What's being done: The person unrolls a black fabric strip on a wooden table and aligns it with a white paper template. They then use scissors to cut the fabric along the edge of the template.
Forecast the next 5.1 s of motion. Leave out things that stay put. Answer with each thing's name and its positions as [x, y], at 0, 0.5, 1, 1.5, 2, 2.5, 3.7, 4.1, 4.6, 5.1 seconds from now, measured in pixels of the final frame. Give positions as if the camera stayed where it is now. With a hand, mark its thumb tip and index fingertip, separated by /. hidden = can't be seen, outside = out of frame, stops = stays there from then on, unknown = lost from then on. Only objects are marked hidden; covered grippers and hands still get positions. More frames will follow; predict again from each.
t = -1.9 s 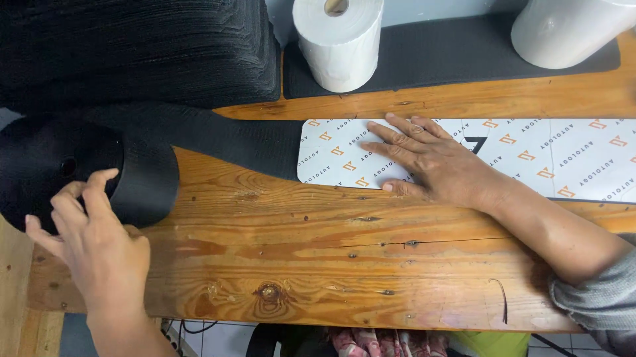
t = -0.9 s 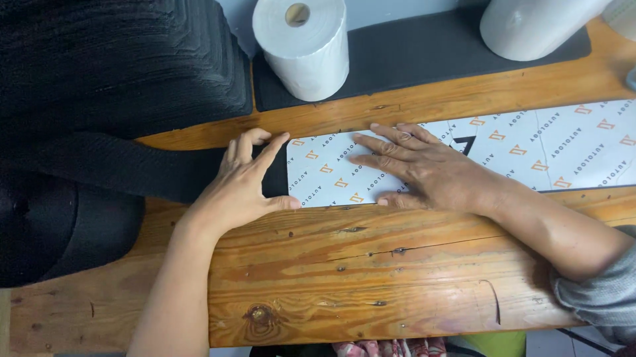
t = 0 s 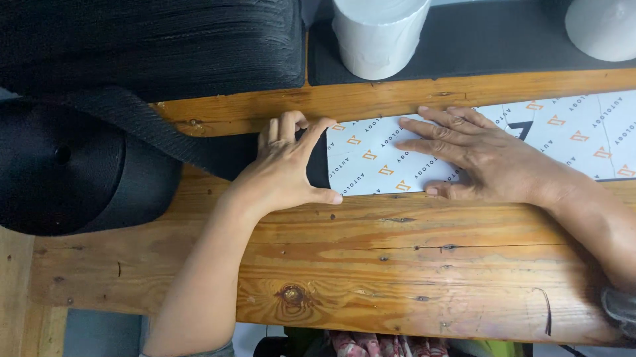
roll of black fabric strip: [79, 164] [109, 172] stops
white printed paper template: [512, 144] [503, 141] [497, 144] [459, 151] [453, 152] [452, 153] [458, 156] [463, 152] [467, 153] [486, 156]
left hand: [336, 204]/[335, 128] [330, 138]/[323, 130] [311, 136]/[314, 132] [286, 134]/[290, 128] [284, 134]/[288, 127] [283, 135]/[289, 128] [281, 132]/[298, 122] [287, 125]/[298, 121] [287, 125]/[296, 121] [299, 126]/[305, 120]
right hand: [430, 194]/[400, 146] [420, 194]/[393, 147] [432, 184]/[406, 144] [581, 139]/[580, 89] outside [633, 121]/outside outside outside [624, 116]/outside [490, 126]/[524, 129]

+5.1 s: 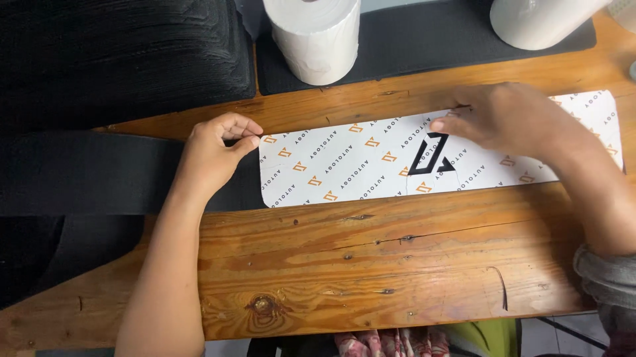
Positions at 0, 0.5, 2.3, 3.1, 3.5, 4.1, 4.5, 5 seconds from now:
white printed paper template: [433, 153] [434, 150] [521, 165] [434, 226] [381, 143] [402, 156] [386, 157] [385, 157]
left hand: [256, 140]/[261, 133] [257, 141]/[263, 132] [279, 141]/[288, 114] [293, 205]/[277, 182] [269, 136]/[259, 124] [259, 148]/[262, 139] [249, 140]/[248, 132] [250, 137]/[248, 120]
right hand: [435, 123]/[466, 124] [350, 134]/[367, 125] outside/[625, 102] [549, 197]/[560, 180] [564, 108]/[568, 98] [566, 98]/[574, 109] [548, 112]/[571, 126] [549, 125]/[569, 137]

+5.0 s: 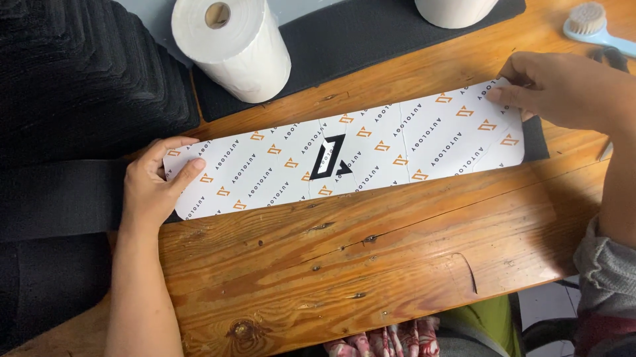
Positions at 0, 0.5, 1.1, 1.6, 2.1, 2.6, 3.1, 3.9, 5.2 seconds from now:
white printed paper template: [338, 155] [355, 149] [360, 142] [361, 143] [362, 144] [365, 145] [362, 147] [354, 151] [399, 127]
left hand: [200, 161]/[196, 144] [193, 156]/[192, 147] [196, 153]/[193, 137] [198, 154]/[196, 139] [197, 154]/[195, 140] [200, 156]/[198, 141] [202, 158]/[196, 143] [192, 157]/[192, 142] [229, 160]/[224, 144]
right hand: [494, 92]/[517, 100] [513, 90]/[534, 96] [515, 78]/[532, 83] [512, 84]/[529, 76] [514, 80]/[525, 74] [524, 73]/[526, 75] [520, 84]/[526, 80] [531, 95]/[510, 109] [499, 96]/[487, 65]

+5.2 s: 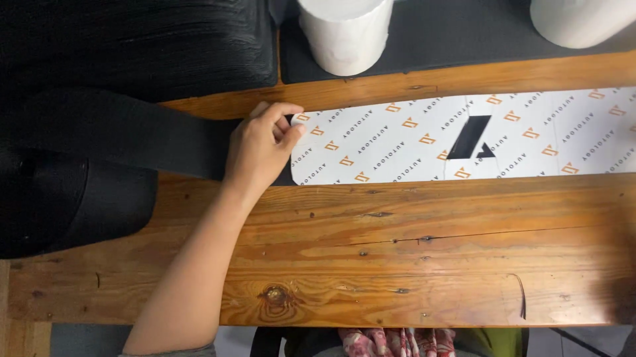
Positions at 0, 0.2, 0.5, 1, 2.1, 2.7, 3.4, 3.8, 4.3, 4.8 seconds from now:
roll of black fabric strip: [60, 174] [60, 174] [60, 174] [60, 174] [60, 174] [60, 174] [60, 174] [76, 168] [72, 167] [56, 169]
white printed paper template: [475, 137] [470, 145] [461, 155] [455, 156] [467, 155] [467, 155] [467, 155] [478, 150] [495, 143] [500, 143]
left hand: [299, 127]/[299, 110] [305, 129]/[305, 115] [310, 131]/[308, 120] [304, 135]/[306, 122] [283, 146]/[267, 115] [284, 145]/[266, 122] [294, 145]/[274, 123] [303, 141]/[280, 120] [300, 153]/[273, 118] [276, 140]/[248, 92]
right hand: [582, 130]/[580, 96] [522, 129]/[520, 98] [371, 173]/[353, 127] [355, 176]/[330, 132] [428, 152]/[414, 95] [418, 159]/[405, 106] [370, 173]/[351, 130] [359, 186]/[333, 141] [381, 176]/[355, 134] [367, 172]/[337, 141]

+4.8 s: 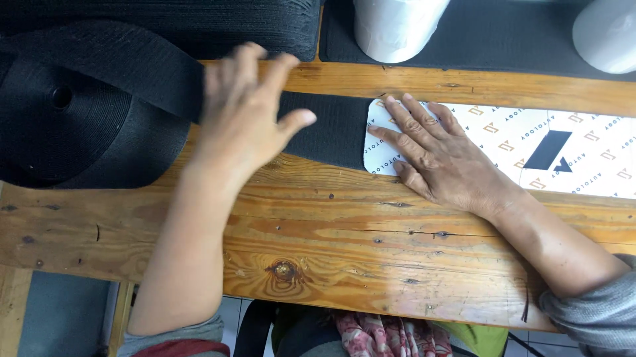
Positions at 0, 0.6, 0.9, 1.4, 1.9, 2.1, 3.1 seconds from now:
roll of black fabric strip: [78, 109] [78, 121] [75, 141] [71, 152] [89, 142] [94, 141] [89, 148]
white printed paper template: [547, 150] [553, 164] [551, 160] [564, 155] [552, 147] [548, 144] [544, 142]
left hand: [308, 117]/[289, 62] [172, 143]/[117, 83] [135, 143]/[91, 115] [360, 144]/[354, 104] [360, 136]/[350, 119] [362, 130]/[369, 114] [356, 129]/[355, 116]
right hand: [396, 163]/[373, 127] [384, 195]/[368, 141] [383, 201]/[366, 149] [392, 196]/[377, 143] [391, 196]/[378, 145] [390, 194]/[377, 143] [390, 200]/[378, 141]

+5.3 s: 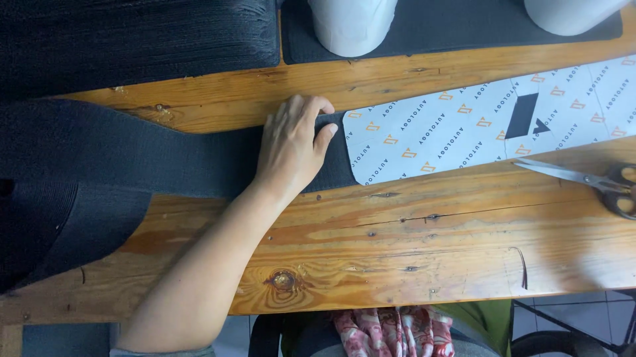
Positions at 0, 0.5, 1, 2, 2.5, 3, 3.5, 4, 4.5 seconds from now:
black-handled scissors: hidden hidden [570, 194] [425, 86] [425, 99] [430, 82] [438, 79] [450, 66] [451, 100]
left hand: [334, 127]/[328, 112] [331, 126]/[327, 114] [328, 125]/[324, 112] [328, 124]/[321, 111] [333, 118]/[324, 104] [332, 108]/[318, 104] [331, 102]/[318, 105] stops

